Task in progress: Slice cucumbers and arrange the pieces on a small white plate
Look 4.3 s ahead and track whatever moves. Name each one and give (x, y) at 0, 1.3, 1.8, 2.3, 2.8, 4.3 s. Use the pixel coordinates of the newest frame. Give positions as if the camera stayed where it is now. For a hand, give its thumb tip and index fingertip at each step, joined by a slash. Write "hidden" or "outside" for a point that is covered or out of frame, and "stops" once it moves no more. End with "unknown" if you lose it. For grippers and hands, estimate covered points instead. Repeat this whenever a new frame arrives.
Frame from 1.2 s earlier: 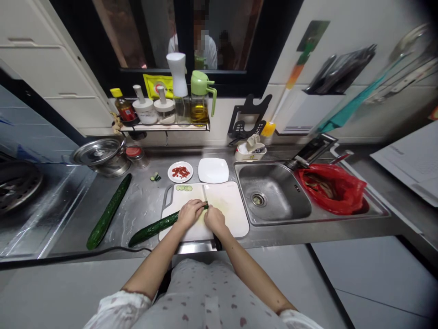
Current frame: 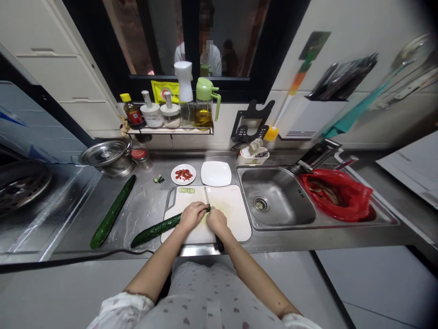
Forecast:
kitchen knife with black handle: (211, 218) (211, 217) (213, 221) (214, 226) (212, 217) (229, 222)
right hand: (211, 213)/(210, 211) (211, 215)/(210, 212) (212, 218)/(211, 216) (214, 224)/(213, 223) (212, 214)/(211, 212) (228, 223)/(222, 211)

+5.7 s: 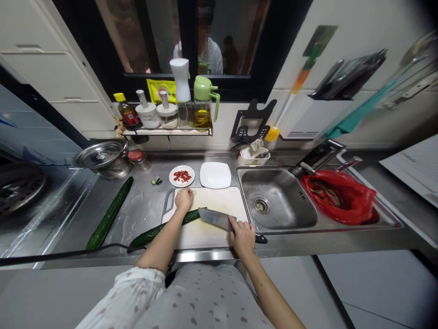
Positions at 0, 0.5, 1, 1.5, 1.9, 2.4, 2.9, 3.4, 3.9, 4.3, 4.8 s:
kitchen knife with black handle: (229, 224) (230, 219) (227, 214) (220, 222) (216, 221) (213, 222) (213, 222) (214, 235) (213, 227) (210, 221) (210, 221)
left hand: (191, 194)/(192, 193) (199, 202)/(199, 201) (200, 212)/(201, 209) (203, 211)/(206, 208) stops
right hand: (233, 230)/(230, 217) (233, 223)/(230, 215) (227, 217)/(225, 216) (220, 220)/(219, 218) (215, 219)/(215, 218) (213, 220)/(212, 217) (213, 221)/(212, 219) (215, 232)/(214, 230) (213, 226)/(212, 225) (210, 220)/(209, 217) (210, 217)/(209, 214)

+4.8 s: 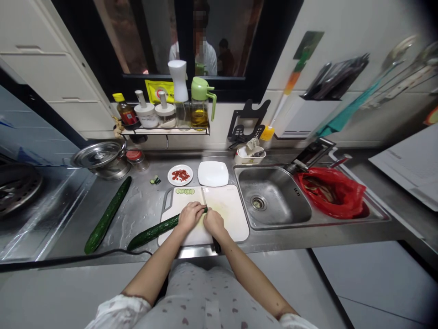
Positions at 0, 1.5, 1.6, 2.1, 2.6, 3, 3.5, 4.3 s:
kitchen knife with black handle: (209, 218) (208, 218) (210, 222) (212, 232) (208, 217) (212, 215) (218, 218) (222, 222)
left hand: (203, 209)/(206, 206) (203, 209)/(206, 206) (203, 209)/(206, 206) (203, 209)/(206, 206) (203, 209)/(205, 207) (201, 209)/(204, 206) (186, 199)/(186, 198) (206, 212)/(206, 209)
right hand: (208, 214)/(207, 211) (208, 216)/(208, 213) (209, 219)/(208, 217) (212, 228)/(210, 226) (208, 215)/(207, 212) (214, 216)/(212, 213) (221, 220)/(215, 214) (220, 221)/(215, 212)

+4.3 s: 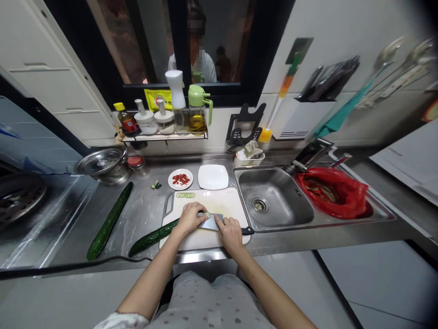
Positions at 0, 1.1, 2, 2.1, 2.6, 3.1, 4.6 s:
kitchen knife with black handle: (223, 226) (227, 223) (225, 215) (223, 217) (218, 219) (216, 222) (212, 223)
thin cucumber slice: (203, 215) (194, 194) stops
left hand: (207, 215)/(206, 212) (191, 195)/(193, 193) (199, 209)/(200, 208) (200, 210)/(200, 209) (202, 211)/(204, 209) stops
right hand: (221, 224)/(215, 216) (232, 231)/(227, 218) (225, 217)/(223, 215) (222, 217)/(221, 217) (217, 218)/(217, 216) (216, 220)/(215, 220) (212, 223)/(211, 220)

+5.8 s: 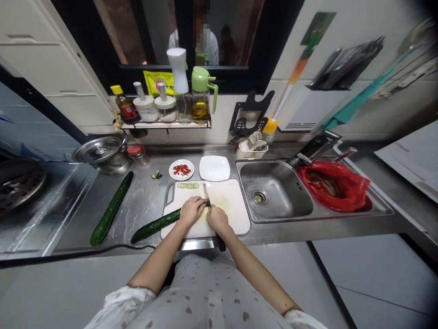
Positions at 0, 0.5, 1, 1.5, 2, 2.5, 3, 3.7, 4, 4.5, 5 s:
kitchen knife with black handle: (211, 212) (210, 210) (212, 219) (210, 212) (214, 222) (212, 218) (210, 212) (215, 224) (212, 217) (210, 212) (215, 226)
right hand: (211, 211)/(210, 208) (208, 207)/(209, 205) (212, 217)/(211, 216) (209, 209)/(209, 207) (213, 220)/(212, 219) (212, 217)/(211, 215) (210, 211)/(209, 208) (214, 221)/(213, 219) (212, 216)/(211, 213) (209, 209)/(209, 206) (214, 223)/(213, 221)

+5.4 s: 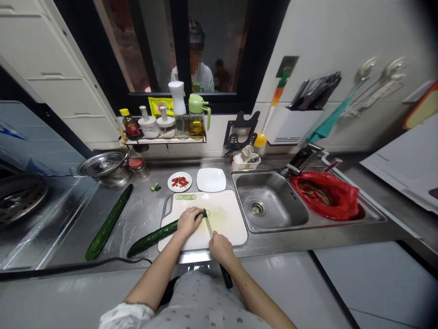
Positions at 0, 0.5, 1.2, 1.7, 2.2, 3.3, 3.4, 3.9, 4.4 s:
kitchen knife with black handle: (214, 243) (225, 239) (225, 238) stops
long cucumber with cut end: (166, 230) (166, 230) (166, 229) (166, 229) (166, 229) (167, 226) (167, 226) (164, 222) (140, 215)
thin cucumber slice: (208, 213) (208, 213) (207, 209) (196, 197) stops
left hand: (201, 215)/(204, 211) (204, 216)/(204, 209) (206, 208)/(206, 208) (195, 197)/(194, 197) (194, 196)/(193, 196) (181, 232)/(180, 216) (180, 231)/(179, 217) (175, 224)/(174, 212) (153, 212)/(147, 205)
right hand: (214, 239)/(213, 238) (225, 237)/(223, 234) (225, 235)/(224, 233) (226, 236)/(224, 234) (226, 235)/(224, 234) (224, 232)/(224, 234) stops

